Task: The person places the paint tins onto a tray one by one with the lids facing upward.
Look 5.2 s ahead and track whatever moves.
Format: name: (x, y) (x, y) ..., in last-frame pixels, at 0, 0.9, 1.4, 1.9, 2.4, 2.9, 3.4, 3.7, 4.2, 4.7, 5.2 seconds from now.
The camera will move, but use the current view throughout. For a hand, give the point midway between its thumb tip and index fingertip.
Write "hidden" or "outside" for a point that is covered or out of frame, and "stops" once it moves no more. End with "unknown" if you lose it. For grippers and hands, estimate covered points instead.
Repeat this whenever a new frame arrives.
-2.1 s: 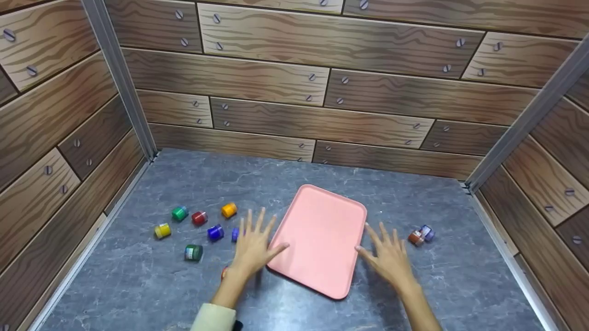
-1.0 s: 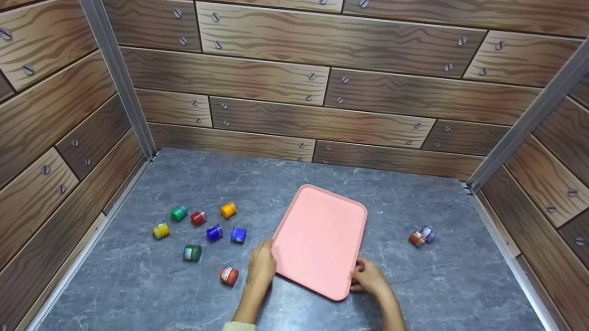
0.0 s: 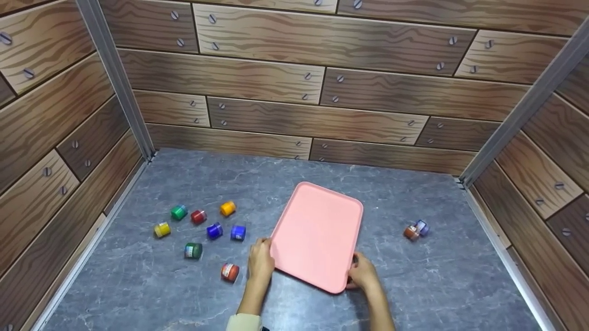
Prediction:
left hand: (279, 249) (283, 256) stops
right hand: (359, 264) (368, 265) (369, 266) (370, 270) (370, 269) (371, 268) (383, 259) (406, 239) (419, 234) (414, 237) (411, 237)

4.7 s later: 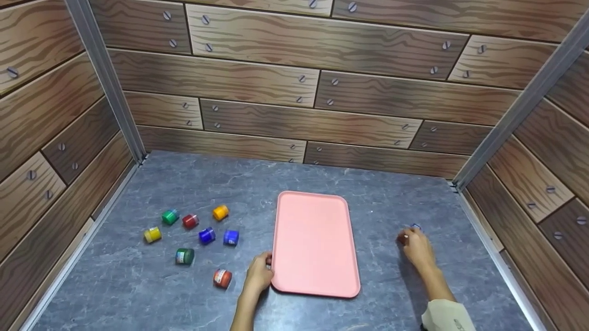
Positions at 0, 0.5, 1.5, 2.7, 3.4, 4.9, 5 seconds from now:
brown paint tin: (403, 239) (399, 240) (393, 239) (364, 243) (352, 255) (349, 281) (349, 281)
right hand: (408, 241) (405, 241) (396, 241) (366, 245) (352, 257) (353, 286) (353, 286)

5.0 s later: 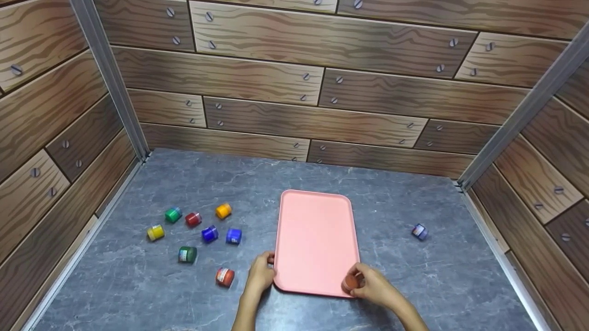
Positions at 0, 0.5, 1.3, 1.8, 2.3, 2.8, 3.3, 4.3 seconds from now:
right hand: (356, 286) (359, 282) (404, 229) (425, 227) (424, 232) (417, 232) (417, 233) (414, 236)

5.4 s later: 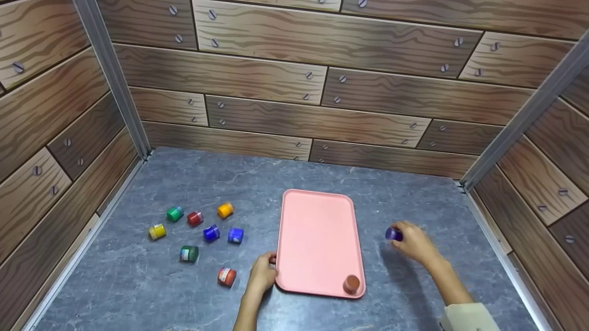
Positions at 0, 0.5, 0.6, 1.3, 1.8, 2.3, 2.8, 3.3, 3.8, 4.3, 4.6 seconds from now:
purple paint tin: (394, 234) (383, 241) (381, 242) (366, 254) (357, 259) (353, 266) stops
right hand: (397, 237) (386, 243) (384, 245) (368, 256) (362, 262) (359, 268) (359, 269) (364, 261) stops

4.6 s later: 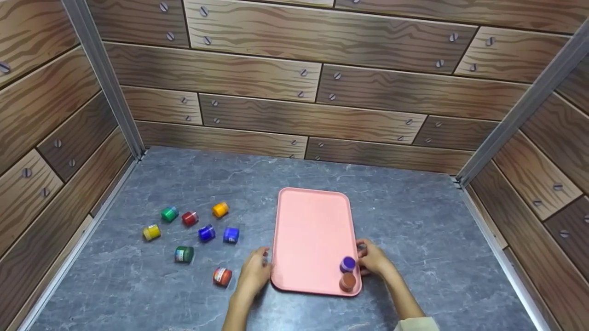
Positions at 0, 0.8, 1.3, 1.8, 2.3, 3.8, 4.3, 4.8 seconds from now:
red-orange paint tin: (222, 277) (224, 277) (224, 276) (223, 272) (237, 260) (302, 261) (314, 267) (327, 270)
left hand: (280, 258) (236, 279) (237, 276) (237, 274) (251, 263) (311, 264) (323, 269) (334, 273)

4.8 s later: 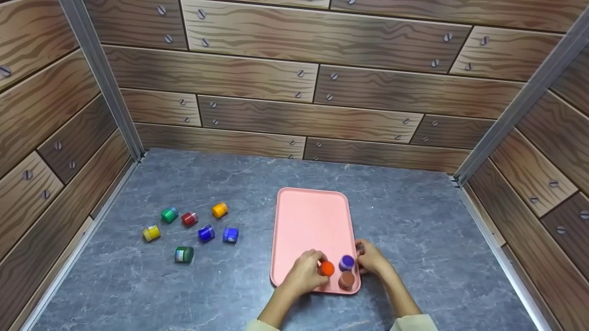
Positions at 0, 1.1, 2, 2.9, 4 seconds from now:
red-orange paint tin: (326, 268) (333, 276) stops
left hand: (333, 272) (340, 278) (342, 280) (285, 229) (243, 228)

